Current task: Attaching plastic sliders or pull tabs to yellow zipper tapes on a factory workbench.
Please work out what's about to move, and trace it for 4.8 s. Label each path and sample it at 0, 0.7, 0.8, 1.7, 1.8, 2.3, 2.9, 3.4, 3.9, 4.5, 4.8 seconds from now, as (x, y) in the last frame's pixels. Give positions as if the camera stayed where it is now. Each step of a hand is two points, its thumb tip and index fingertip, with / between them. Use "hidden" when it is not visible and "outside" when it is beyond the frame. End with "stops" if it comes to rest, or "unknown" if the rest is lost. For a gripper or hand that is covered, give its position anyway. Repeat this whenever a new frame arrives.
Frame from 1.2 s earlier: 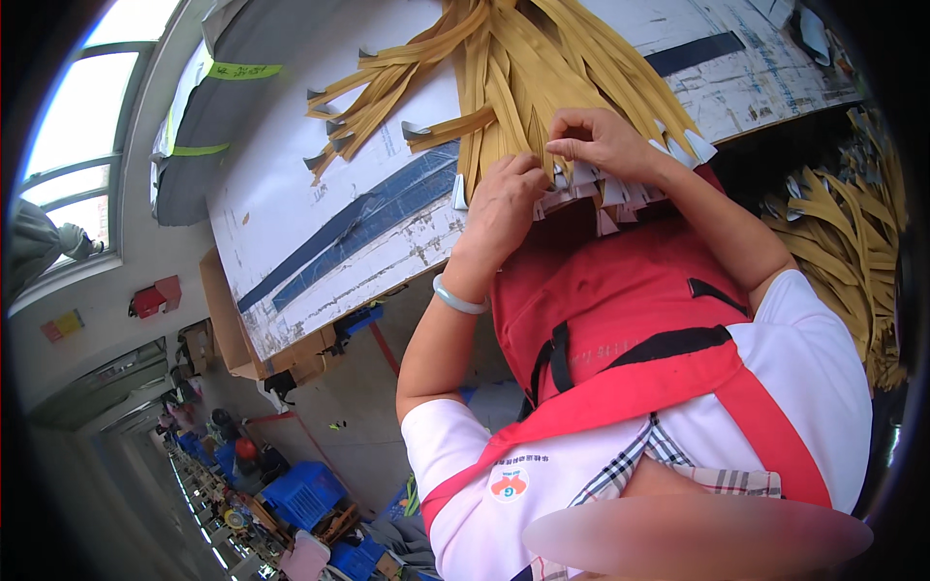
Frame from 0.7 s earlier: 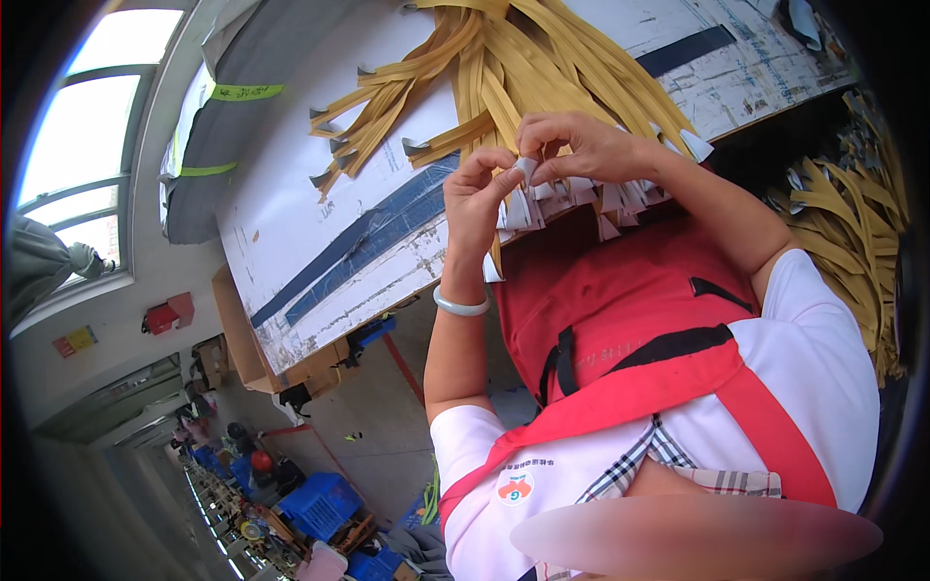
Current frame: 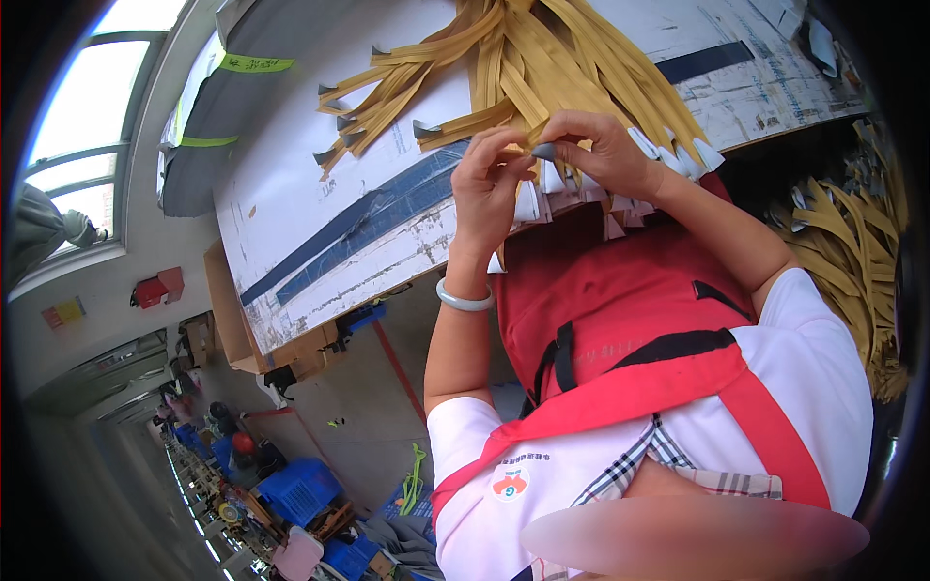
yellow zipper tape with grey end tab: (525, 96) (434, 46) (434, 46) (434, 46) (434, 46) (434, 46) (434, 46) (434, 46) (434, 46) hidden hidden
yellow zipper tape with grey end tab: (481, 87) (481, 87) (481, 87) (441, 106) (437, 110) (438, 126) (466, 106) (480, 97) (494, 119) (394, 93) (394, 93)
left hand: (524, 156)/(523, 148) (322, 148)/(311, 148) (397, 136)/(386, 128) (488, 192)/(480, 183) (488, 193)/(480, 183) (486, 194)/(475, 188) (494, 176)/(489, 170) (486, 158)/(477, 160) (518, 184)/(510, 186) (338, 190)/(341, 186) (461, 194)/(460, 189)
right hand: (552, 141)/(547, 142) (567, 132)/(580, 146) (563, 159)/(578, 166) (510, 128)/(506, 119) (487, 112)/(481, 104) (469, 173)/(469, 168) (499, 181)/(505, 168) (495, 157)/(498, 148) (507, 148)/(518, 154) (524, 147)/(534, 149) (528, 200)/(521, 194)

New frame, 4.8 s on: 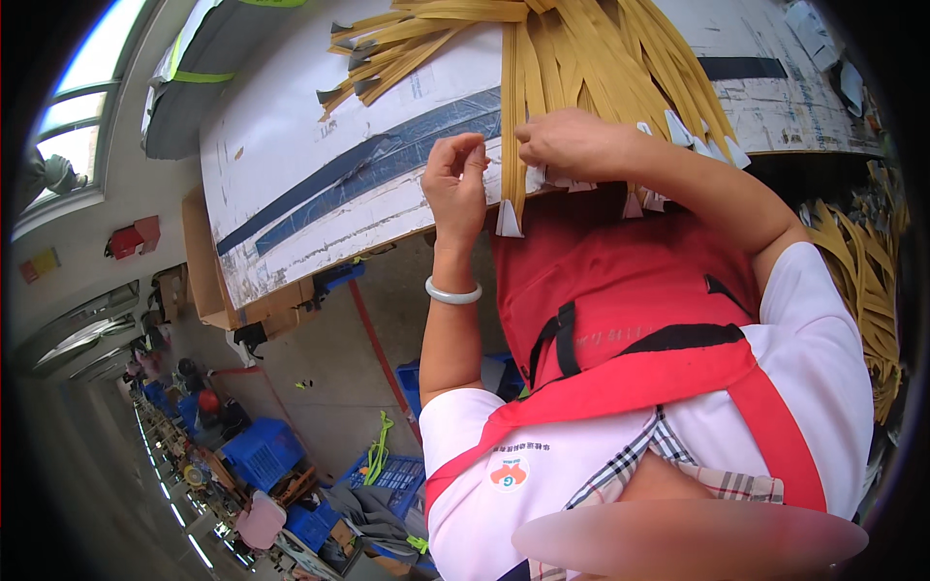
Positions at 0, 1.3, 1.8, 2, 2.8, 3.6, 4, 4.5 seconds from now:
yellow zipper tape with grey end tab: (532, 87) (548, 53) (550, 55) (544, 64) (431, 20) hidden hidden hidden
yellow zipper tape with grey end tab: hidden hidden hidden hidden (557, 92) (550, 66) (559, 60) (555, 57)
left hand: (478, 148)/(478, 143) (535, 142)/(528, 128) (529, 132)/(512, 111) (525, 136)/(522, 112) (483, 158)/(479, 153) (555, 160)/(547, 136) (563, 160)/(558, 150) (545, 129)/(543, 127)
right hand: (547, 166)/(540, 158) (551, 145)/(556, 134) (534, 118)/(547, 113) (546, 134)/(559, 129) (581, 160)/(586, 152) (563, 151)/(569, 146) (577, 156)/(578, 148) (556, 114)/(562, 108)

